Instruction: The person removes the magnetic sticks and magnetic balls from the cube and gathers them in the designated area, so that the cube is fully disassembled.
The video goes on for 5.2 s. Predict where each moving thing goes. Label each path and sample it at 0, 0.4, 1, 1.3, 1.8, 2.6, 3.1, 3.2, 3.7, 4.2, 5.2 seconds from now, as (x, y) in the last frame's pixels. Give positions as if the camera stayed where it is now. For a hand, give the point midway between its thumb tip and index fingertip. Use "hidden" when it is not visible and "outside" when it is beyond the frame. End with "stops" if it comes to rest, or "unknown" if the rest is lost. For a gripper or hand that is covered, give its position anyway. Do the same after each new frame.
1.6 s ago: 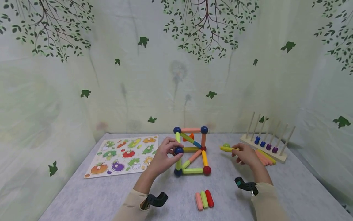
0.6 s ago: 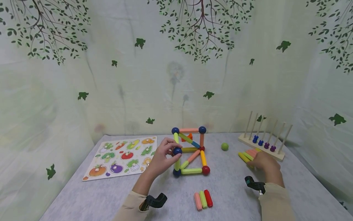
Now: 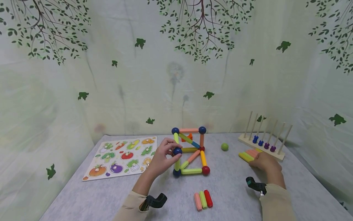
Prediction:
dark blue magnetic ball: (178, 152) (178, 152) (178, 151) (179, 153) (188, 156) (194, 153) (194, 153) (194, 153) (199, 151) (205, 146) (206, 147)
long lime green magnetic stick: (177, 165) (177, 165) (177, 164) (178, 165) (188, 167) (193, 165) (193, 165) (193, 166) (198, 163) (204, 159) (204, 159)
long yellow-green magnetic stick: hidden hidden hidden hidden hidden hidden (184, 156) (184, 156) (188, 157) (193, 155) (194, 155)
long lime green magnetic stick: (176, 138) (176, 138) (177, 139) (177, 139) (179, 143) (184, 149) (180, 146) (180, 147) (184, 147) (190, 147) (190, 148)
short red magnetic stick: hidden hidden hidden hidden hidden hidden (174, 159) (174, 160) (176, 162) (181, 164) (182, 164)
left hand: (177, 151) (177, 151) (178, 151) (178, 152) (186, 156) (179, 148) (164, 140) (165, 140) (168, 142) (174, 147) (177, 149)
right hand: (248, 163) (228, 159) (201, 168) (199, 170) (203, 164) (200, 157) (187, 171) (186, 173) (190, 173) (198, 166) (196, 147)

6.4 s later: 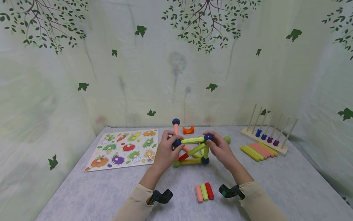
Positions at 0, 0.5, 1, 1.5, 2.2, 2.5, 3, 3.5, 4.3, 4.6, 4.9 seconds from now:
dark blue magnetic ball: (209, 138) (209, 138) (218, 133) (212, 138) (226, 133) (232, 141) (233, 142) (231, 140) stops
long lime green magnetic stick: (207, 151) (207, 151) (212, 145) (209, 150) (209, 152) (209, 152) (209, 152) (209, 152) (208, 152) (210, 152) (217, 155)
right hand: (199, 137) (200, 136) (209, 132) (205, 136) (217, 131) (224, 140) (227, 143) (227, 138) (204, 147) (203, 154) (208, 156)

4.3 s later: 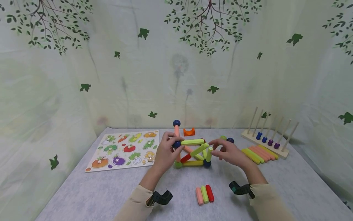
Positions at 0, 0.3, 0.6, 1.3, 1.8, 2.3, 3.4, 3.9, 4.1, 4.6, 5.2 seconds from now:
long lime green magnetic stick: (209, 154) (210, 154) (218, 157) (218, 163) (225, 161) (241, 160) hidden (248, 158) stops
right hand: (205, 149) (204, 156) (209, 158) (209, 164) (217, 161) (230, 155) (226, 145) (200, 146) (197, 148) (197, 150) (202, 148)

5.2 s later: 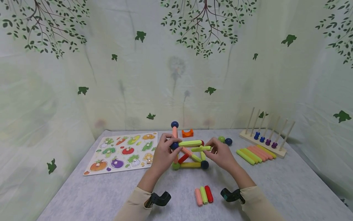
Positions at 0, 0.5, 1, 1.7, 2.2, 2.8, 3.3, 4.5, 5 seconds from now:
long yellow-green magnetic stick: (201, 149) (218, 144) (233, 147) (241, 156) stops
long lime green magnetic stick: (190, 144) (190, 143) (190, 144) (190, 144) (191, 144) (190, 144) (190, 143) (195, 144) (213, 139)
right hand: (200, 149) (215, 142) (231, 148) (240, 158) (242, 161) (226, 146) (205, 141) (197, 146) (214, 139)

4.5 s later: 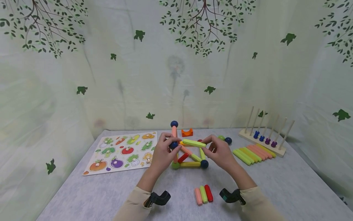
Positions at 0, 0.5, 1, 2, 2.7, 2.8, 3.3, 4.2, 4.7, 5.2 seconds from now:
long lime green magnetic stick: (194, 143) (213, 138) (227, 144) (235, 157) (233, 155) (233, 155) (236, 157) stops
short red magnetic stick: (183, 158) (183, 158) (182, 158) (183, 158) (183, 158) (183, 158) (185, 159) (188, 167) (188, 176) (199, 170)
right hand: (197, 145) (214, 138) (226, 140) (238, 161) (227, 158) (226, 157) (200, 154) (183, 168) (184, 176) (194, 170)

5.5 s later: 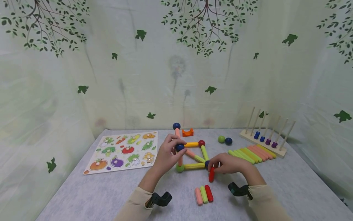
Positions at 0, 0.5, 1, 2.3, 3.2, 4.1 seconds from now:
short red magnetic stick: (212, 174) (213, 187) stops
left hand: (181, 147) (181, 147) (181, 147) (173, 137) (171, 136) (178, 145)
right hand: (205, 172) (207, 181) (203, 179) (196, 161) (195, 167) (200, 151)

